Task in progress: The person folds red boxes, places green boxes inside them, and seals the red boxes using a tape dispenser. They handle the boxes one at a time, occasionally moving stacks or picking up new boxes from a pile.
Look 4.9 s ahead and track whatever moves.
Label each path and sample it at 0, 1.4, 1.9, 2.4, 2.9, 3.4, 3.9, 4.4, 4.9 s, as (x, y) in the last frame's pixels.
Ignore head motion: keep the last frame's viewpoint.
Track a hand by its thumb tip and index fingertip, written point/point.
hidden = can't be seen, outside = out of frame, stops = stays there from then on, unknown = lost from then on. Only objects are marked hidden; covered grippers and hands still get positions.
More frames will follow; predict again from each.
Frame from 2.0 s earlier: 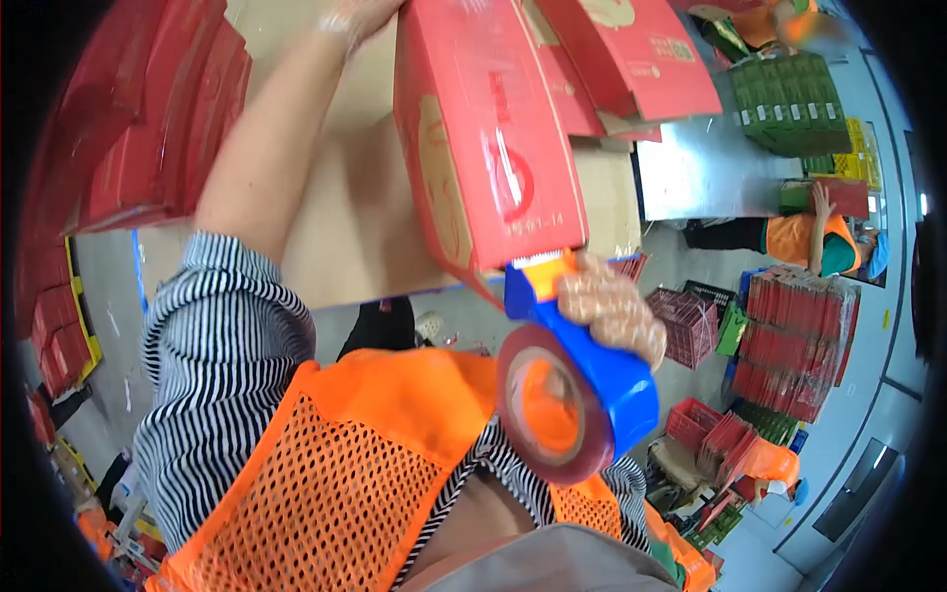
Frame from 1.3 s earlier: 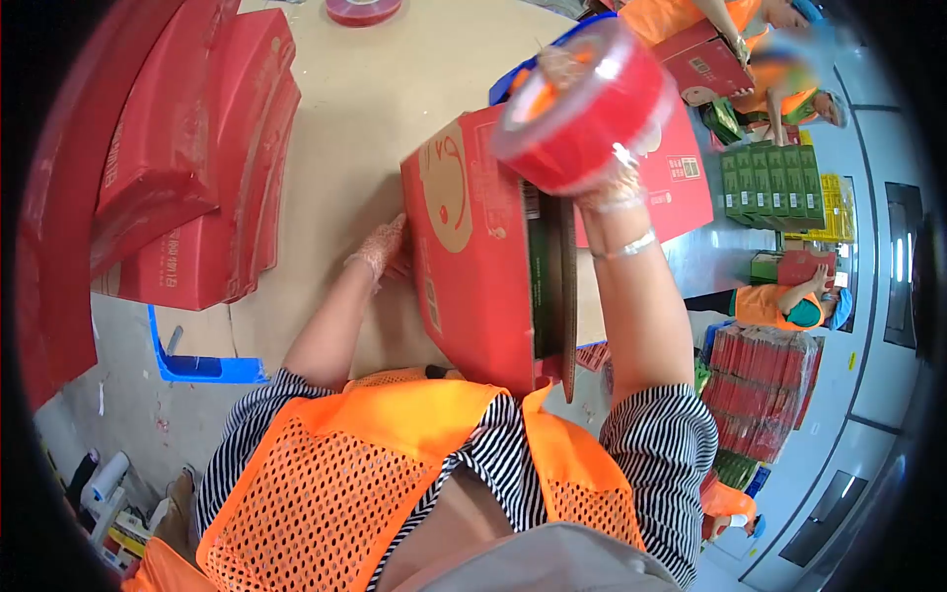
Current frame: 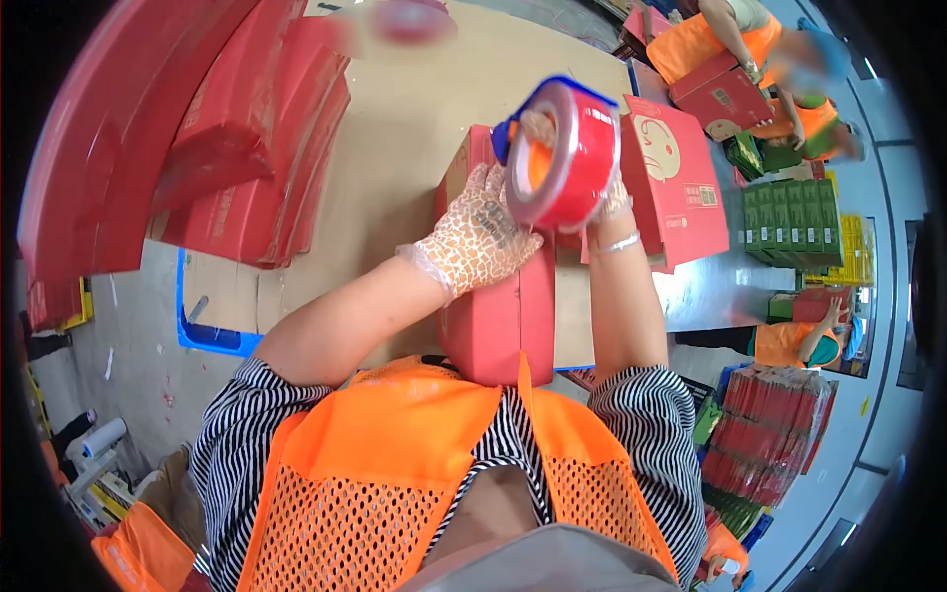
blue tape dispenser with red tape roll: (559, 151) (572, 431) (538, 446) (600, 212) (620, 258) (589, 457) (546, 414) (522, 343) (597, 387)
red printed cardboard box: (499, 274) (500, 256) (504, 239) (512, 274) (530, 269) (530, 253) (494, 252) (393, 266) (388, 220)
left hand: (532, 239)/(531, 189) (554, 245)/(559, 188) (544, 147)/(540, 127) (451, 231)/(446, 213) (550, 173)/(556, 151) (574, 181)/(580, 145) (528, 226)/(494, 157) (363, 374)/(335, 337) (455, 328)/(460, 300)
right hand: (532, 137)/(527, 116) (562, 396)/(581, 369) (530, 439)/(541, 439) (643, 158)/(618, 159) (647, 229)/(619, 202) (642, 433)/(586, 411) (534, 405)/(535, 395) (517, 327)/(498, 308) (615, 362)/(578, 353)

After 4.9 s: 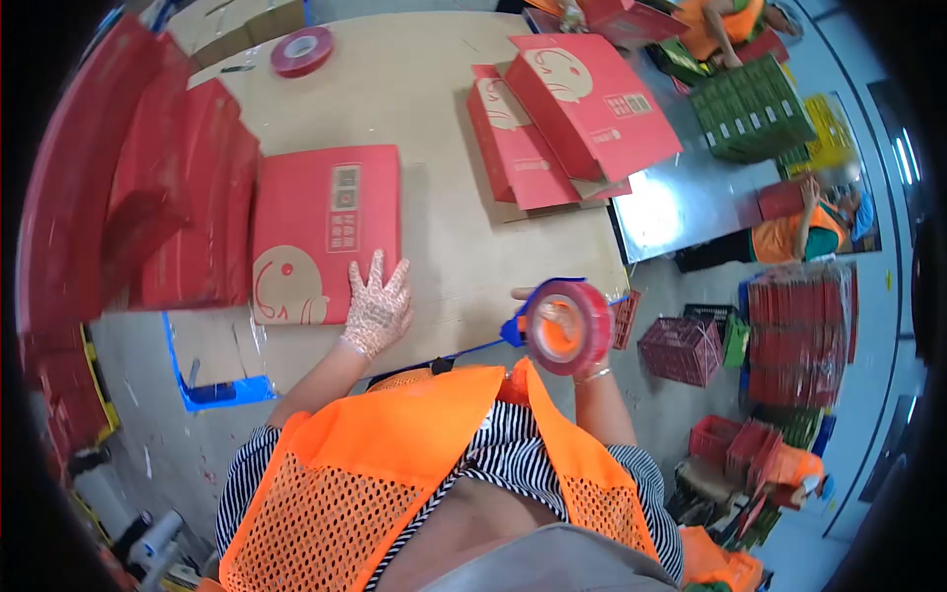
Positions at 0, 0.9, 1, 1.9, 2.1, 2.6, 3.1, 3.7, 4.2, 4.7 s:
blue tape dispenser with red tape roll: (564, 326) (676, 196) (692, 200) (614, 272) (625, 287) (650, 272) (668, 296) (664, 302) (642, 154) (489, 60)
red printed cardboard box: (326, 234) (321, 205) stops
red printed cardboard box: (592, 111) (615, 130) (623, 140) (513, 229) (506, 256) (524, 269) (543, 267) (536, 260) (536, 260) (517, 244)
left hand: (409, 311)/(405, 283) (564, 94)/(544, 85) (580, 121)/(555, 116) (464, 266)/(455, 266) (470, 140)/(425, 104) (491, 171)/(469, 146) (507, 155)/(528, 126) (528, 153)/(512, 112) (529, 160)/(512, 140) (540, 216)/(528, 181)
right hand: (575, 292)/(530, 296) (656, 195)/(660, 181) (687, 199)/(681, 187) (607, 283)/(572, 255) (592, 309)/(573, 260) (597, 277)/(583, 225) (639, 294)/(639, 247) (644, 305)/(632, 282) (606, 174)/(601, 151) (495, 33)/(486, 34)

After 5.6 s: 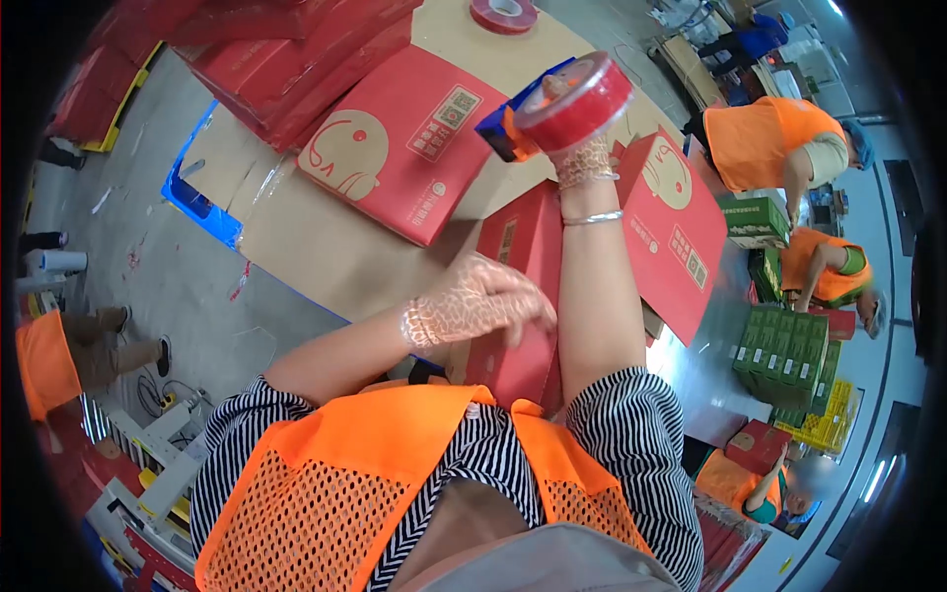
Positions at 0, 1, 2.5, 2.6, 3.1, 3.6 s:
blue tape dispenser with red tape roll: (562, 107) (590, 115) (633, 185) (625, 225) (589, 371) (584, 386)
red printed cardboard box: (518, 289) (518, 289) (530, 297) (530, 292) (525, 286) (526, 311)
left hand: (534, 304)/(539, 309) (487, 177)/(497, 178) (566, 283)/(588, 244) (555, 335)/(581, 288) (504, 430)/(539, 406) (593, 285)/(614, 244)
right hand: (547, 84)/(561, 68) (583, 84)/(596, 71) (623, 167)/(612, 144) (646, 187)/(629, 163) (627, 338)/(617, 310) (633, 370)/(608, 320)

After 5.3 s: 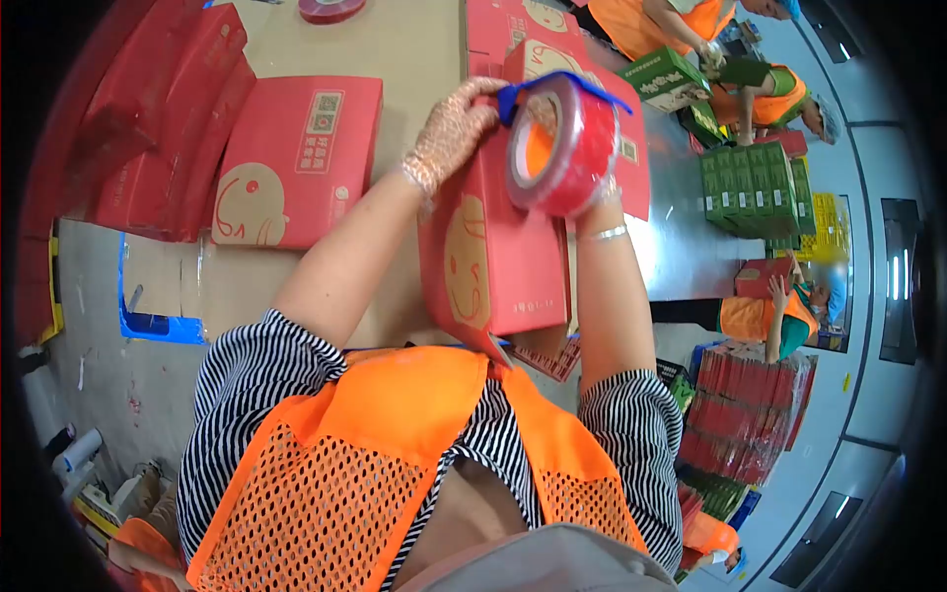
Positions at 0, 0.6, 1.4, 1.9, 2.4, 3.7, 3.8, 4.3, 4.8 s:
blue tape dispenser with red tape roll: (562, 144) (548, 442) (565, 70) (495, 9) (493, 121) (503, 372) (491, 426) (481, 389) (549, 144)
red printed cardboard box: (493, 237) (501, 233) (463, 219) (441, 196) (441, 235) (447, 230) (454, 237) (463, 188) (470, 236)
left hand: (492, 110)/(504, 93) (489, 116)/(505, 103) (418, 176)/(408, 159) (486, 219)/(487, 166) (482, 207)/(473, 160) (478, 173)/(486, 124) (478, 170)/(483, 121) (426, 87)/(435, 80) (458, 121)/(455, 95)
right hand: (600, 103)/(552, 84) (523, 421)/(542, 396) (528, 46)/(544, 32) (458, 10)/outside (474, 86)/(471, 66) (491, 336)/(492, 310) (484, 382)/(492, 356) (476, 374)/(490, 366) (537, 112)/(542, 100)

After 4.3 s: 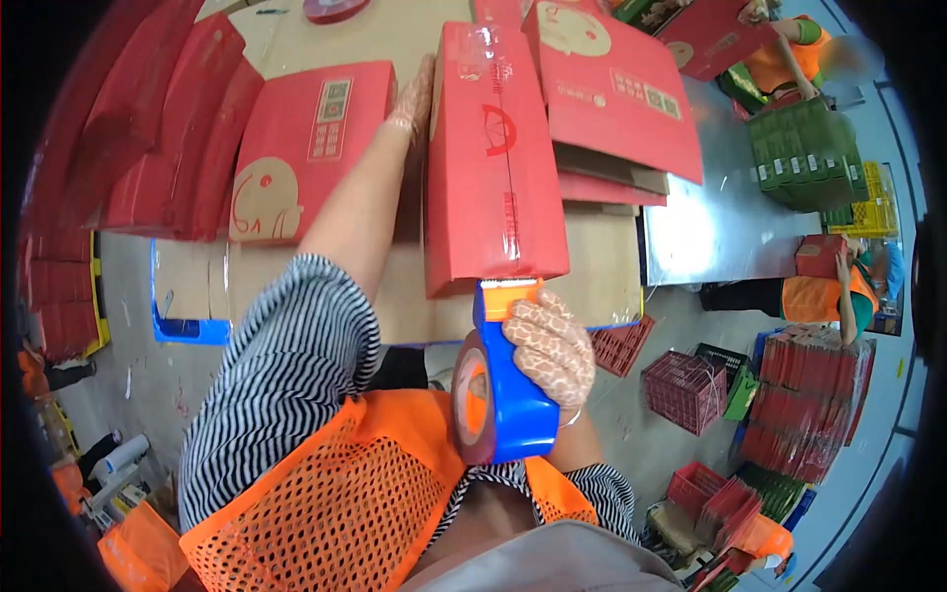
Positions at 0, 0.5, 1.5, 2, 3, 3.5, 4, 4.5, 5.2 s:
blue tape dispenser with red tape roll: (503, 385) (566, 81) (535, 388) (552, 422) (520, 187) (461, 170) (416, 110) (395, 107) (684, 198)
red printed cardboard box: (493, 163) (497, 207) (490, 183) (491, 189) (320, 175) (300, 146) (296, 120) (270, 109) (265, 104)
red printed cardboard box: (614, 92) (614, 92) (614, 92) (614, 92) (614, 92) (614, 92) (614, 92) (614, 92) (644, 95)
left hand: (434, 58)/(447, 53) (456, 70)/(453, 49) (488, 67)/(500, 35) (573, 117)/(556, 55) (232, 246)/(211, 221) (286, 222)/(261, 197) (234, 211)/(245, 224) (223, 187)/(217, 196) (596, 130)/(561, 94)
right hand: (500, 366)/(512, 355) (544, 46)/(549, 35) (552, 364)/(540, 358) (528, 379)/(514, 363) (501, 154)/(472, 108) (443, 156)/(412, 150) (397, 88)/(386, 85) (393, 87)/(381, 87) (681, 174)/(677, 174)

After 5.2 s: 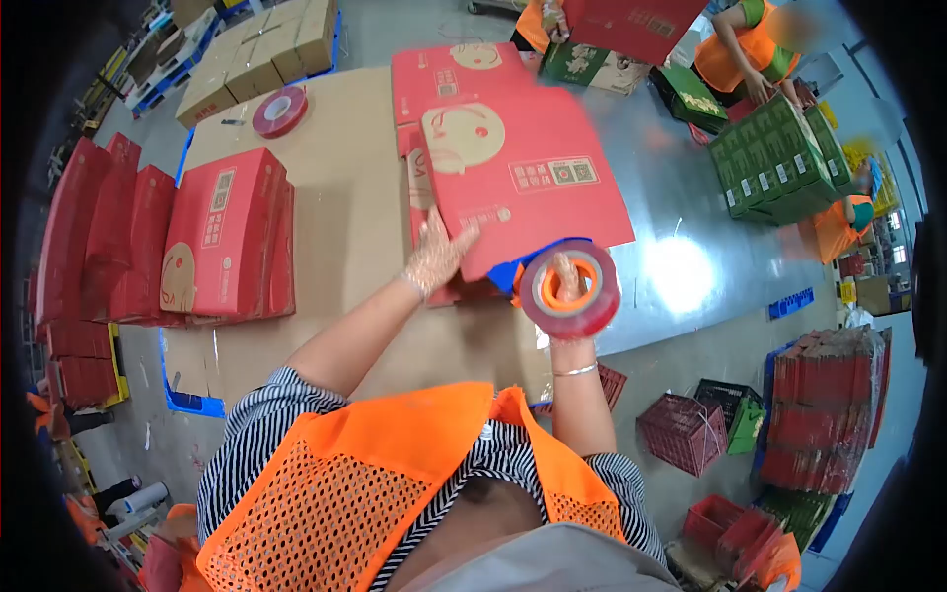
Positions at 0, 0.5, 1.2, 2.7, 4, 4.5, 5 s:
blue tape dispenser with red tape roll: (564, 287) (628, 303) (459, 301) (369, 331) (294, 148) (270, 165) (261, 172)
red printed cardboard box: (525, 178) (563, 219) (419, 285) (349, 319) (321, 298) (284, 320) (284, 320)
left hand: (473, 232)/(443, 199) (509, 161)/(493, 154) (353, 321)/(366, 331) (349, 205)/(331, 190) (327, 286)/(320, 267) (248, 284)/(243, 280) (241, 229)/(228, 217)
right hand: (557, 263)/(557, 261) (621, 295)/(621, 279) (443, 339)/(407, 309) (351, 294)/(329, 319) (270, 154)/(269, 135) (255, 154)/(254, 157) (246, 170)/(248, 168)

